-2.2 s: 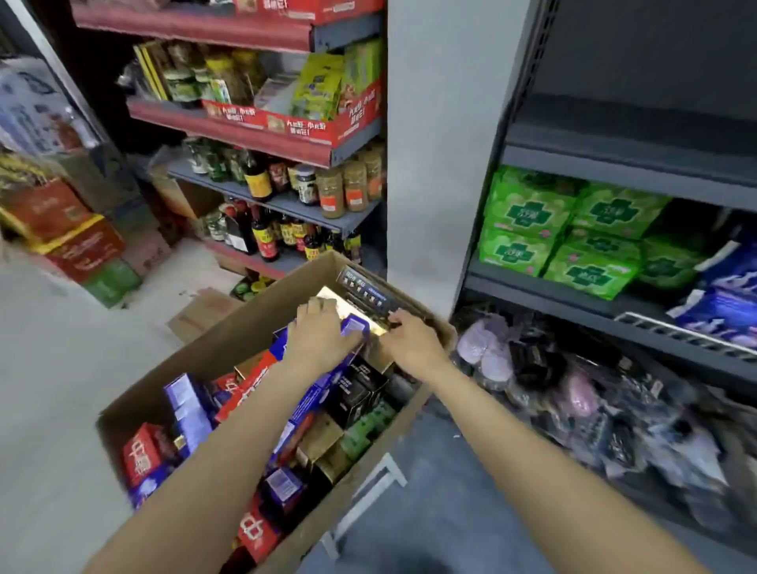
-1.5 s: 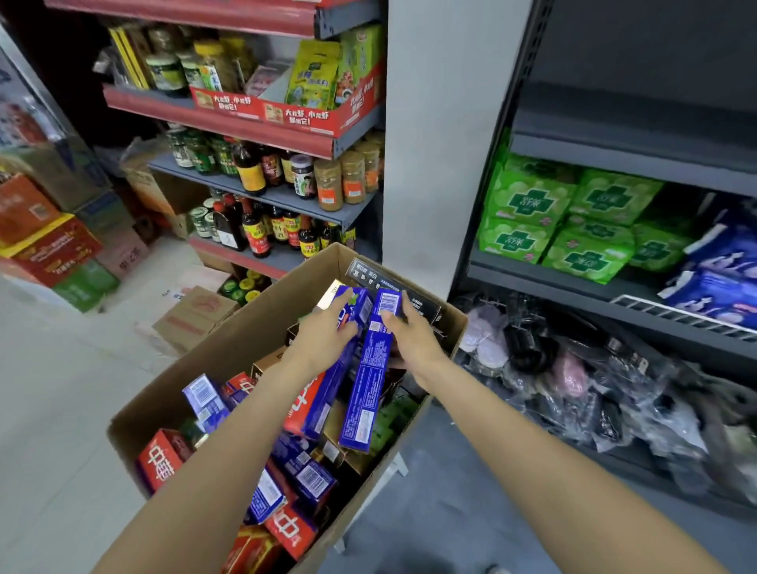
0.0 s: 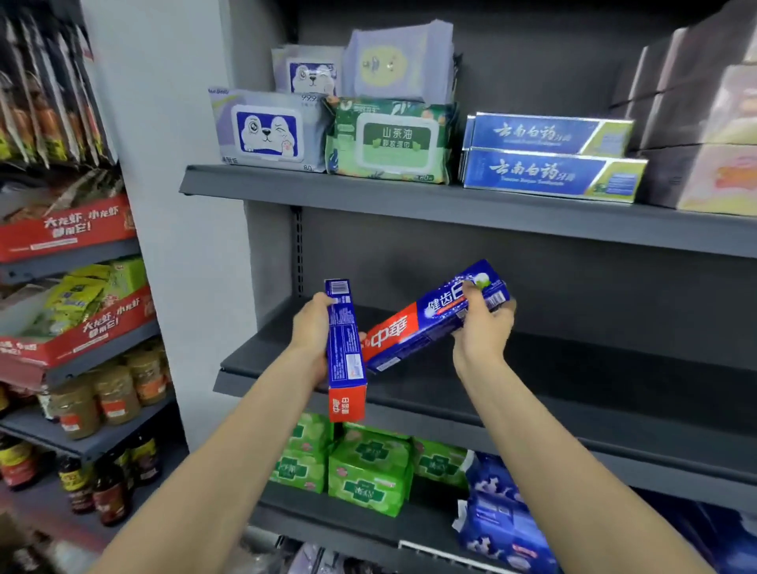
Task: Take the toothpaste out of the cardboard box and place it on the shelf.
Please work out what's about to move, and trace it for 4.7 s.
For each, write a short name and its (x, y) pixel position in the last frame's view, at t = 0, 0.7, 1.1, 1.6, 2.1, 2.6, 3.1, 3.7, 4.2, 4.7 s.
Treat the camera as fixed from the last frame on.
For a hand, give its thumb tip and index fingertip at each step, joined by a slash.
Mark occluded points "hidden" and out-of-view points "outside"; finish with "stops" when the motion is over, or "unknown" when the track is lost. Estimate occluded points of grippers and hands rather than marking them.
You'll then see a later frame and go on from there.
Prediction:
blue and red toothpaste box: (432, 317) (346, 291) stops
blue and red toothpaste box: (344, 350) (295, 311) (298, 313) (307, 312) (327, 282) (346, 304) stops
left hand: (338, 300)/(348, 313) (298, 273)/(303, 286) (289, 276)/(294, 287) (288, 275)/(268, 285) (338, 279)/(329, 271) (325, 308)/(348, 281) (327, 303)/(353, 282) (336, 293)/(344, 283) (231, 409)/(238, 405) outside
right hand: (461, 284)/(477, 286) (371, 292)/(384, 281) (374, 295)/(390, 281) (352, 281)/(370, 268) (328, 297)/(338, 290) (378, 305)/(390, 284) (377, 312)/(396, 291) (367, 311)/(372, 294) (257, 417)/(243, 411) outside

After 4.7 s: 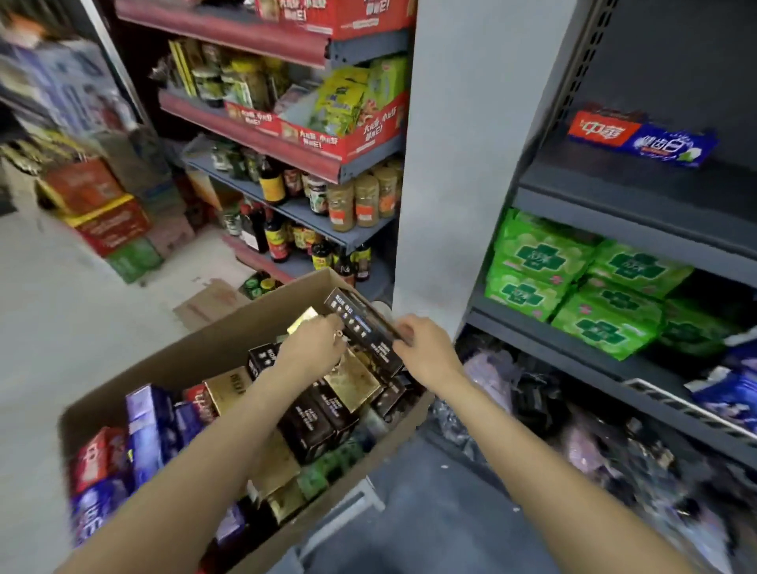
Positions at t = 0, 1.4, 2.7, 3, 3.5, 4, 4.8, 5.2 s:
gold toothpaste box: (338, 362) (433, 258) outside outside outside outside stops
black toothpaste box: (367, 331) (498, 271) outside outside outside outside outside outside
left hand: (338, 340)/(339, 331) (447, 277)/(416, 247) outside outside outside outside outside outside
right hand: (397, 341)/(391, 331) (498, 315)/(483, 294) outside outside outside outside outside outside

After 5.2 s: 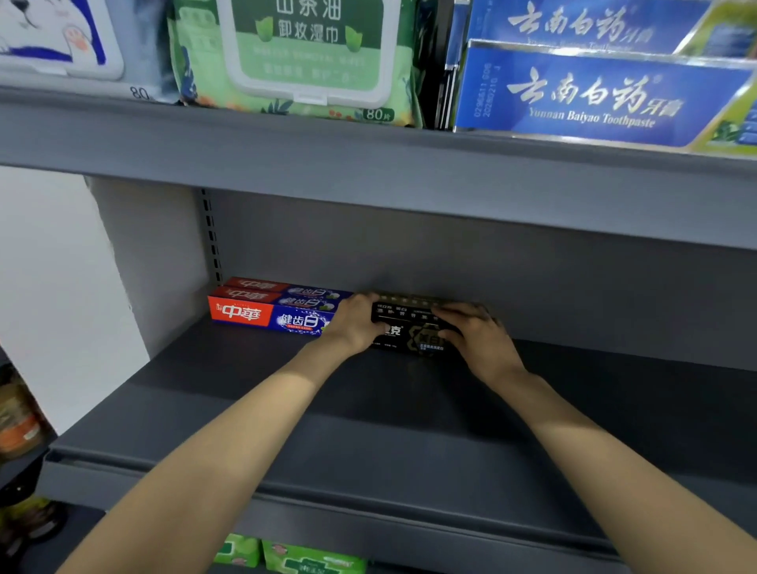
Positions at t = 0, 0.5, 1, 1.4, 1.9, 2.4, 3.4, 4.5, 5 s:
black toothpaste box: outside outside outside outside outside outside outside (472, 334) (425, 282)
black toothpaste box: hidden hidden hidden hidden hidden hidden hidden (331, 312) (330, 270)
left hand: (385, 322)/(384, 298) (376, 319)/(388, 298) (302, 544)/(299, 511) outside outside unknown
right hand: (441, 327)/(432, 301) (439, 332)/(429, 306) (319, 542)/(302, 555) outside outside outside outside (470, 334)/(505, 317) (439, 274)/(439, 246)

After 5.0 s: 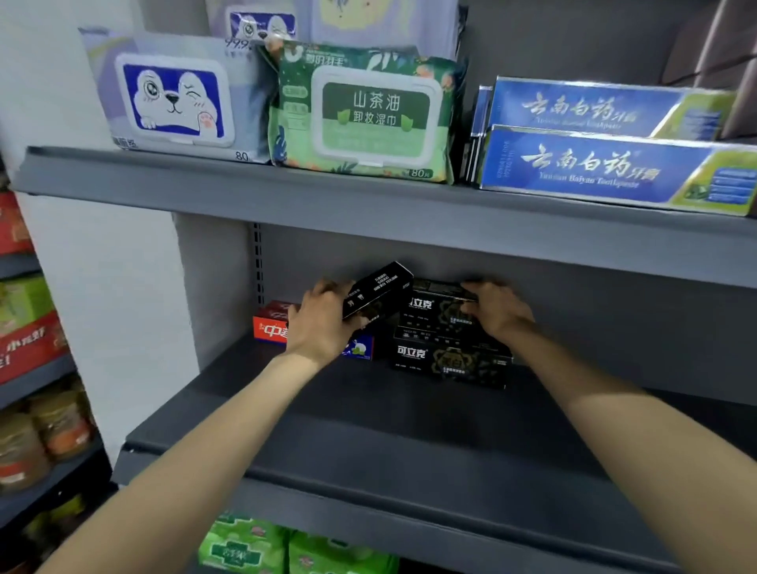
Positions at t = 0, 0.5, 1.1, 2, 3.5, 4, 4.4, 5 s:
black toothpaste box: (450, 310) (450, 309) (468, 307) stops
black toothpaste box: (369, 296) (377, 291) (428, 324) (454, 323) hidden hidden hidden hidden
left hand: (366, 314)/(353, 276) (374, 306)/(359, 267) (404, 335)/(403, 296) (422, 335)/(430, 284) outside outside outside outside
right hand: (462, 303)/(462, 279) (468, 311)/(466, 285) (483, 298)/(468, 282) (488, 328)/(500, 302) outside outside outside outside

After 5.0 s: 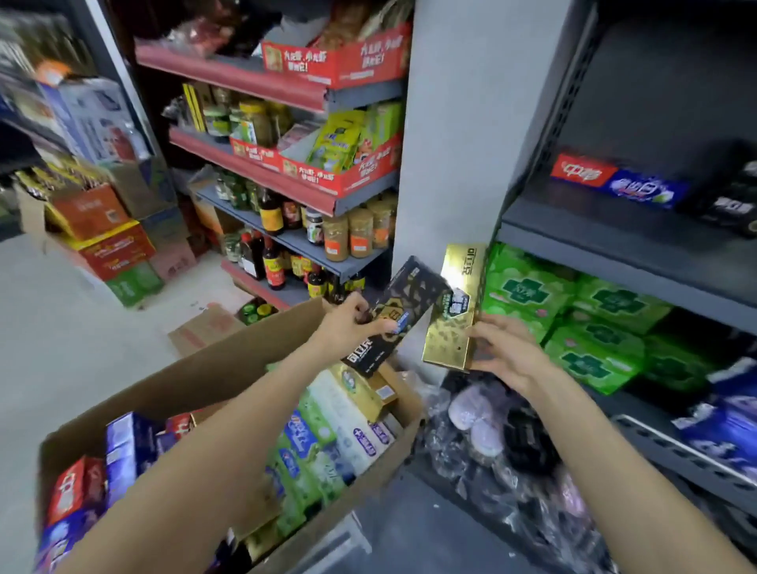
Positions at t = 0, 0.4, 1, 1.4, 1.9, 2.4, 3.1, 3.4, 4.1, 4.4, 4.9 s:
gold toothpaste box: (455, 307) (685, 256) outside (744, 234) stops
black toothpaste box: (395, 317) (625, 248) outside outside outside outside outside outside stops
gold toothpaste box: (369, 385) (369, 385) (369, 385) (369, 385) (369, 385) (369, 385) (369, 385) (369, 385) (369, 385) (369, 385) (343, 372)
left hand: (397, 320)/(371, 313) (632, 232)/(594, 257) outside/(739, 169) outside/(756, 153) outside outside outside outside (351, 373)/(344, 379) (288, 400)/(274, 375) (275, 417)/(270, 399)
right hand: (463, 335)/(460, 322) (679, 286)/(676, 257) outside outside outside outside outside outside (391, 387)/(385, 383) (351, 406)/(366, 374) (346, 399)/(366, 369)

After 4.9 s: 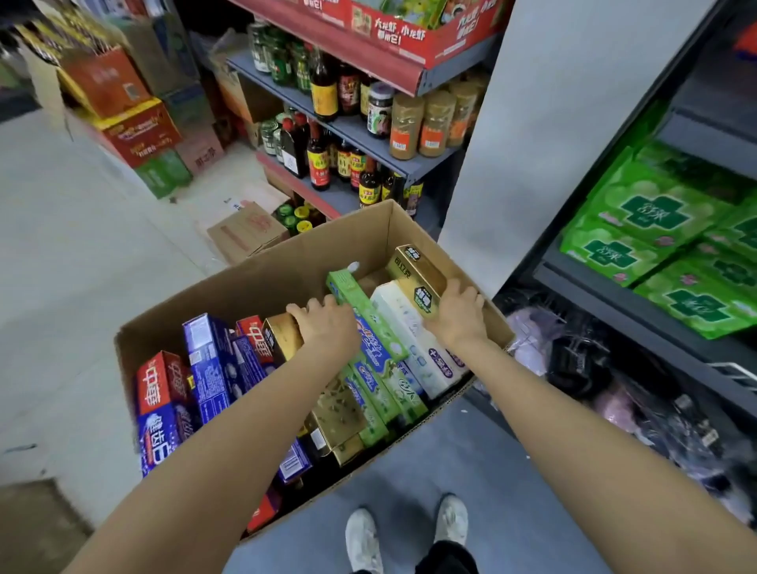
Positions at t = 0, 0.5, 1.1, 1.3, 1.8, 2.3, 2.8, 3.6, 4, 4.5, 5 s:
gold toothpaste box: (422, 288) (391, 303) (385, 312) (407, 303) (527, 234) outside outside outside outside stops
gold toothpaste box: (319, 385) (319, 385) (311, 404) (310, 394) (416, 290) outside outside outside outside outside outside
left hand: (350, 328)/(341, 309) (355, 332)/(339, 311) (297, 416)/(345, 354) (297, 398)/(344, 348) (427, 302)/(420, 261) outside outside outside outside outside outside
right hand: (425, 318)/(448, 288) (394, 330)/(420, 310) (379, 345)/(396, 324) (398, 330)/(422, 308) (523, 264)/(546, 247) outside outside outside outside outside outside

